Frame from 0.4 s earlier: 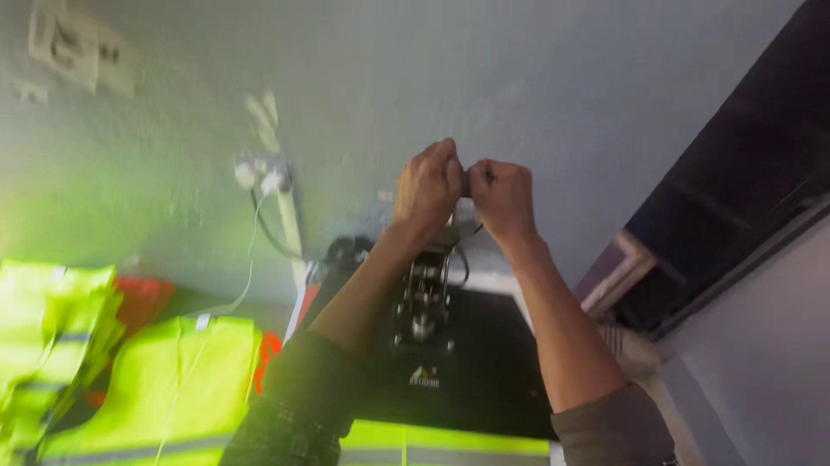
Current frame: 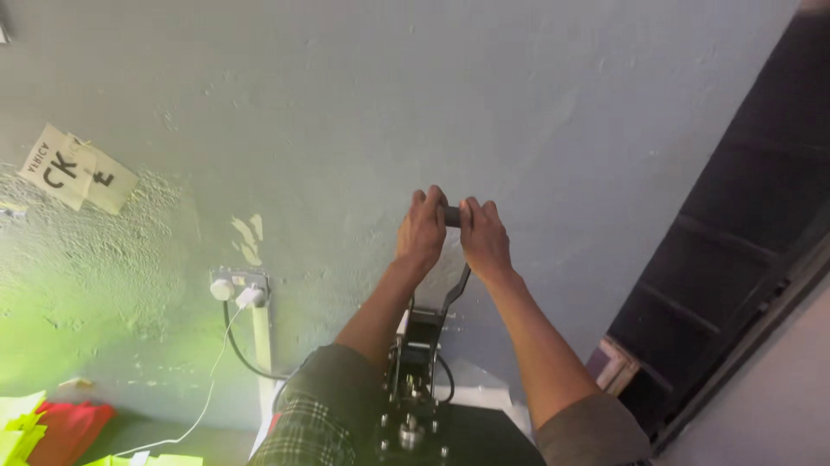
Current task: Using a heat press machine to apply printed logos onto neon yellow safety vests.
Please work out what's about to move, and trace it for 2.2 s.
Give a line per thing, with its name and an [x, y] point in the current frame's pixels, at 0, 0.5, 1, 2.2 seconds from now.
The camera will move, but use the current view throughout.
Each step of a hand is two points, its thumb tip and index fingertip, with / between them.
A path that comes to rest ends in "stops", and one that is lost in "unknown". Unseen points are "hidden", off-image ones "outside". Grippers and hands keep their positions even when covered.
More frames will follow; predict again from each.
black heat press upper platen with lever handle: [415, 408] [418, 430] stops
left hand: [437, 206]/[442, 206] [178, 297]/[191, 281] outside outside
right hand: [464, 205]/[464, 219] [622, 339]/[618, 343] outside outside

